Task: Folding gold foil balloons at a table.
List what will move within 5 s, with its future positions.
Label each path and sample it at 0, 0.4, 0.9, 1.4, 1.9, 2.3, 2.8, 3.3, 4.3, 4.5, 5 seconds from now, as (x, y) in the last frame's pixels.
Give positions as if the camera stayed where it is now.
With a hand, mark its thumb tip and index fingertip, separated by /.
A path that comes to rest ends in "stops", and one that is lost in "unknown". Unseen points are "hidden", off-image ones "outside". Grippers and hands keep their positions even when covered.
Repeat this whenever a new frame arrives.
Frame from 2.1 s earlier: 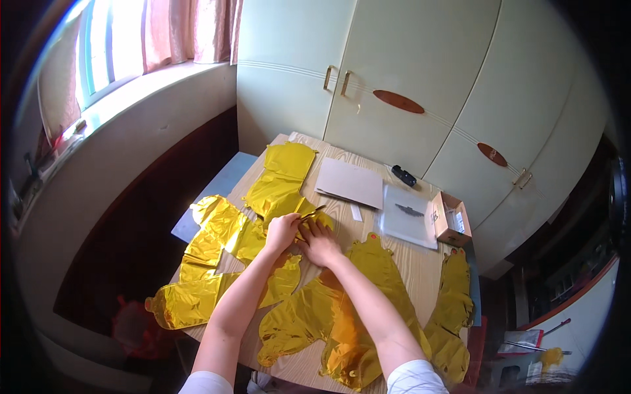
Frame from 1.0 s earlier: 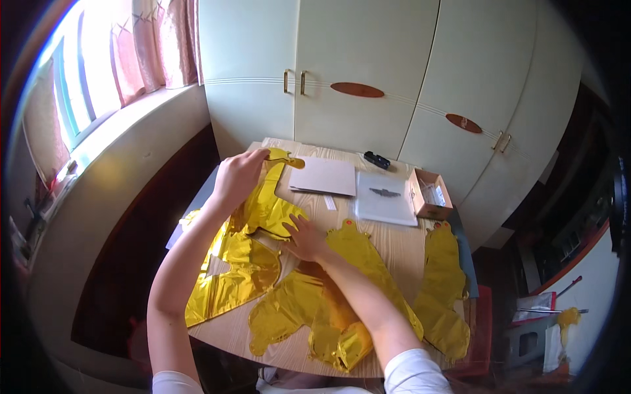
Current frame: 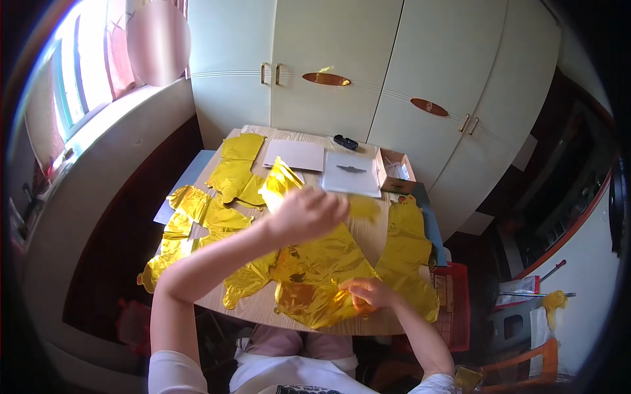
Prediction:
gold foil letter balloon: (286, 187) (318, 258) (318, 268) (321, 272) (329, 277) (329, 275) (331, 277) (328, 277) (323, 279) stops
left hand: (330, 211)/(341, 199) (333, 309)/(346, 298) (337, 323)/(351, 314) (345, 324)/(358, 314) (330, 277)/(332, 252) (324, 284)/(328, 255) (323, 286)/(328, 257) unknown
right hand: (347, 292)/(340, 286) (340, 340)/(337, 313) (344, 341)/(348, 313) (344, 340)/(347, 316) (343, 341)/(345, 320) (344, 344)/(346, 320) (351, 348)/(354, 324) (379, 330)/(386, 331) (335, 256)/(333, 252) (333, 256)/(331, 252) (336, 253)/(339, 246)

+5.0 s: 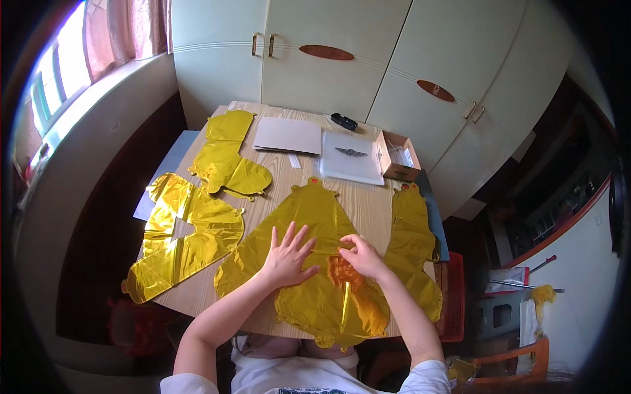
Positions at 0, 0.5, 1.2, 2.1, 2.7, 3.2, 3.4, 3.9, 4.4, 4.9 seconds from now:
left hand: (318, 269)/(313, 238) (321, 284)/(329, 255) (322, 285)/(324, 249) (323, 284)/(322, 250) (321, 283)/(316, 255) (333, 271)/(336, 259) (332, 264)/(335, 252) (328, 262)/(333, 236) stops
right hand: (339, 250)/(341, 241) (342, 247)/(355, 234) (353, 268)/(354, 263) (336, 262)/(330, 250) (333, 273)/(331, 229) (333, 273)/(331, 225) (332, 273)/(333, 222) (331, 277)/(333, 222) (362, 314)/(379, 296) (359, 342)/(374, 324)

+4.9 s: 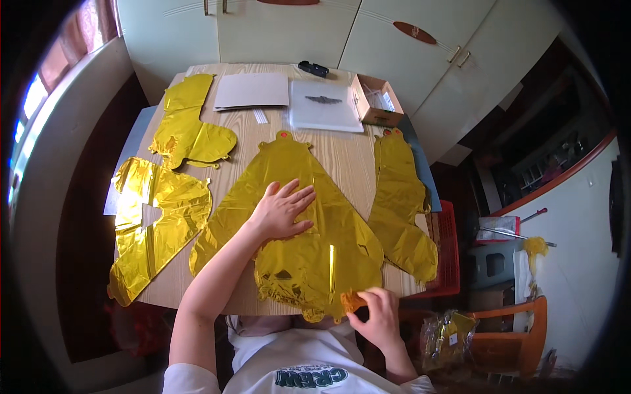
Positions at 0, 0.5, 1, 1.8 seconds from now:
right hand: (353, 310)/(367, 290) (364, 293)/(385, 267) (362, 292)/(371, 289) (274, 302)/(273, 293)

